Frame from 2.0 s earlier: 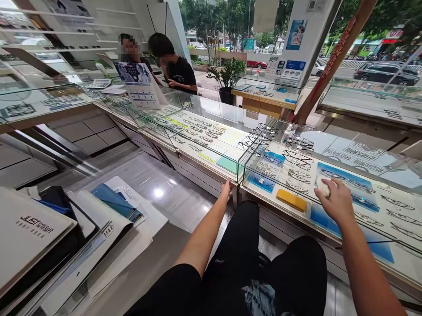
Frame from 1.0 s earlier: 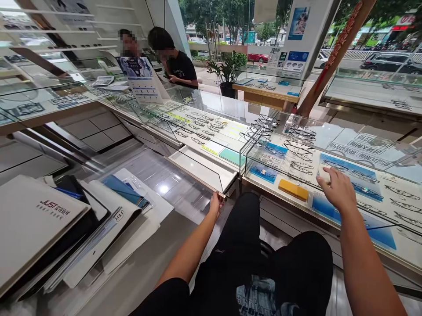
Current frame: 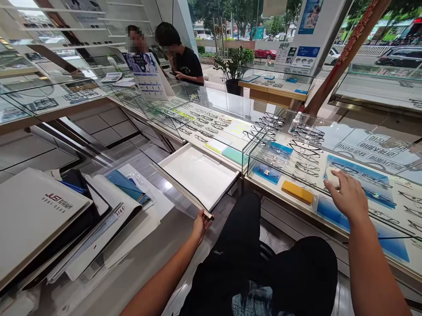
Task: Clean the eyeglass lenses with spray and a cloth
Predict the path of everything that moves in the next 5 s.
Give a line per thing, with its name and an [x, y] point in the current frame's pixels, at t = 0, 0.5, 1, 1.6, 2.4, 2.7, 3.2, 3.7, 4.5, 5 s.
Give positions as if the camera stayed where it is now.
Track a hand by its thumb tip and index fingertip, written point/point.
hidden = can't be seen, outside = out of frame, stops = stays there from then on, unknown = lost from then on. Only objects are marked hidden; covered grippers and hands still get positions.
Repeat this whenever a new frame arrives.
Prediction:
cream cleaning cloth: [333, 177] [346, 175] [340, 176] [343, 172] [343, 174] [346, 179] stops
thin-framed eyeglasses: hidden hidden hidden [309, 142] [269, 170] [223, 180] [226, 161] [237, 152] [239, 149] [240, 150]
left hand: [204, 207]/[207, 212] [211, 229]/[211, 227] [305, 150]/[303, 148] [303, 147]/[301, 143] [258, 165]/[258, 166] [222, 178]/[222, 180] [223, 160]/[223, 162] [236, 151]/[234, 154] [239, 150]/[240, 150] [238, 151]/[239, 152]
right hand: [326, 179]/[331, 172] [342, 176]/[341, 170] [337, 173]/[348, 169] [340, 172]/[345, 170] [341, 175]/[345, 174] [340, 177]/[346, 176] stops

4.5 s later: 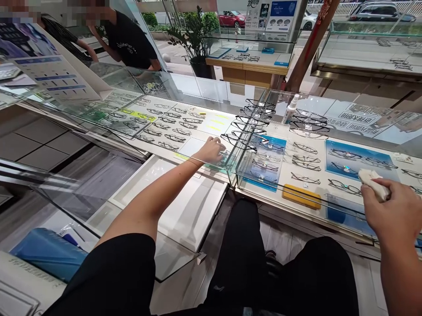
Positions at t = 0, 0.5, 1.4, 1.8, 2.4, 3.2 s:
cream cleaning cloth: [373, 183] [374, 183] [414, 183] [415, 179] [413, 180] outside
thin metal-framed eyeglasses: hidden hidden [348, 127] [323, 127] [318, 131] [204, 248]
left hand: [223, 157]/[224, 156] [222, 159]/[223, 159] [307, 177]/[292, 180] [312, 133]/[311, 128] [303, 135]/[304, 134] [201, 231]/[201, 231]
right hand: [365, 185]/[370, 179] [365, 184]/[369, 182] [417, 184]/[407, 175] [407, 180]/[414, 173] [406, 180]/[409, 175] [413, 183]/[416, 179]

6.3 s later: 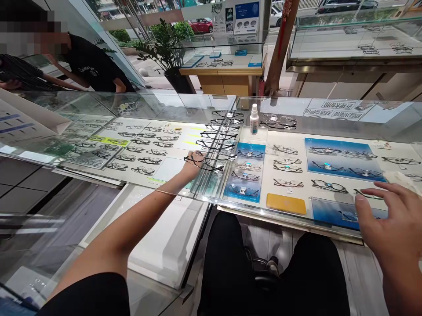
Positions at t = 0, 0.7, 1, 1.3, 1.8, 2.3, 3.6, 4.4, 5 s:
black-framed eyeglasses: [204, 163] [204, 163] [207, 162] [211, 155] [209, 158] [169, 161] hidden [151, 161] [151, 161]
dark thin-rimmed eyeglasses: [278, 122] [278, 122] [278, 122] [278, 122] [278, 122] [278, 122] [278, 120] [278, 137] [246, 217]
left hand: [205, 167]/[206, 165] [201, 217]/[190, 222] [205, 165]/[208, 162] [205, 159]/[207, 163] [206, 164]/[207, 164] [167, 163]/[167, 164] [272, 119]/[273, 118] [274, 142]/[272, 139] [227, 224]/[228, 225]
right hand: [357, 197]/[363, 194] [355, 194]/[355, 192] [357, 194]/[356, 194] [356, 193]/[354, 192] [356, 193]/[354, 192] [356, 193]/[355, 193] [353, 190]/[350, 189] stops

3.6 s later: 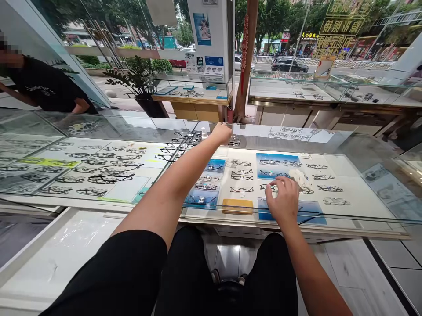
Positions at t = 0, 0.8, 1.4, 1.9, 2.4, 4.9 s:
dark thin-rimmed eyeglasses: [231, 141] [227, 154] [190, 215] [135, 234] [148, 203] [181, 155]
left hand: [225, 141]/[227, 140] [224, 157]/[223, 155] [173, 220]/[173, 220] [121, 239]/[121, 242] [136, 205]/[138, 207] [184, 159]/[185, 158]
right hand: [269, 185]/[270, 186] [271, 185]/[270, 186] [272, 186]/[273, 187] [274, 187]/[275, 188] [275, 189]/[278, 188] unknown

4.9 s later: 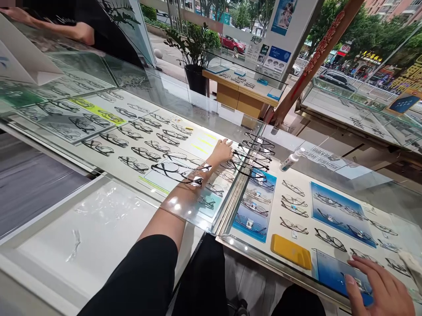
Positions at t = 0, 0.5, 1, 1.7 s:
left hand: [231, 155]/[231, 154] [226, 156]/[227, 158] [227, 153]/[228, 156] [223, 162]/[224, 163]

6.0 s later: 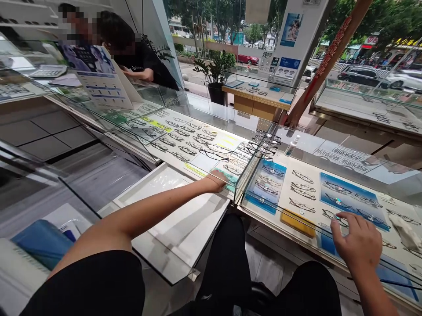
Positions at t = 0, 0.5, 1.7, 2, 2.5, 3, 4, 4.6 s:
black-framed eyeglasses: [215, 154] [218, 154] [208, 160] [190, 196] [202, 192] [204, 170] stops
left hand: [221, 188]/[221, 188] [214, 160]/[213, 160] [205, 166]/[204, 164] [187, 200]/[190, 200] [197, 195]/[197, 195] [201, 168]/[200, 171] [196, 167]/[197, 169] [200, 168]/[200, 167]

